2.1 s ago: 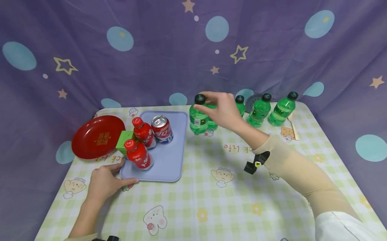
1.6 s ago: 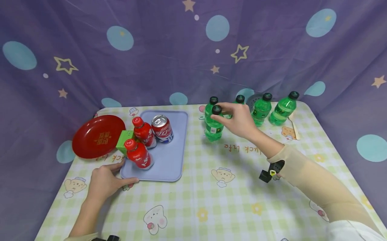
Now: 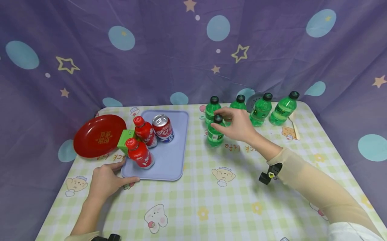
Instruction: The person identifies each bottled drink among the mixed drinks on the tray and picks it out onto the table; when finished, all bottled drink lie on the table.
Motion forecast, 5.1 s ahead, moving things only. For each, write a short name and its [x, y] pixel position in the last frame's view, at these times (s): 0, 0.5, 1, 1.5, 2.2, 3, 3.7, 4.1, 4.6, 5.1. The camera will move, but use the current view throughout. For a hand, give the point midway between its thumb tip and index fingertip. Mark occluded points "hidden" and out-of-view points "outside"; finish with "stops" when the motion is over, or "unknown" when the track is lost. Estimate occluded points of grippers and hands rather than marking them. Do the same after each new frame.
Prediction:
red bottle with red cap: [140, 154] [140, 154] [140, 154] [140, 154] [140, 154] [140, 154] [149, 148] [169, 141] [200, 133] [237, 124]
right hand: [208, 119] [187, 106] [155, 111] [133, 125] [125, 140] [125, 145] [135, 138] [158, 128] [194, 118] [236, 108]

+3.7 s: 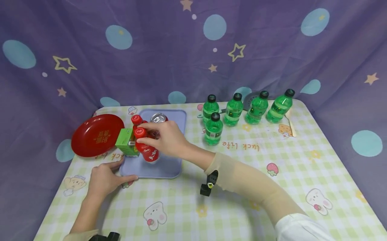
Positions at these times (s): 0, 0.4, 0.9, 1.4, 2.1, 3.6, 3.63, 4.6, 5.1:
red bottle with red cap: [147, 147] [166, 139] [198, 131] [234, 122] [243, 123] [239, 127] stops
right hand: [133, 136] [155, 127] [192, 116] [233, 106] [242, 109] [237, 115] [237, 115] [196, 93] [158, 98]

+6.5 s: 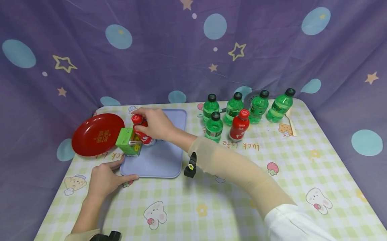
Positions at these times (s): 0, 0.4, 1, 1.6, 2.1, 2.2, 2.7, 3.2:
red bottle with red cap: [143, 131] [144, 133] [152, 134] [189, 134] [232, 133] [239, 134] [261, 131] [268, 125]
right hand: [129, 120] [130, 122] [140, 122] [181, 121] [230, 119] [238, 120] [262, 119] [271, 114]

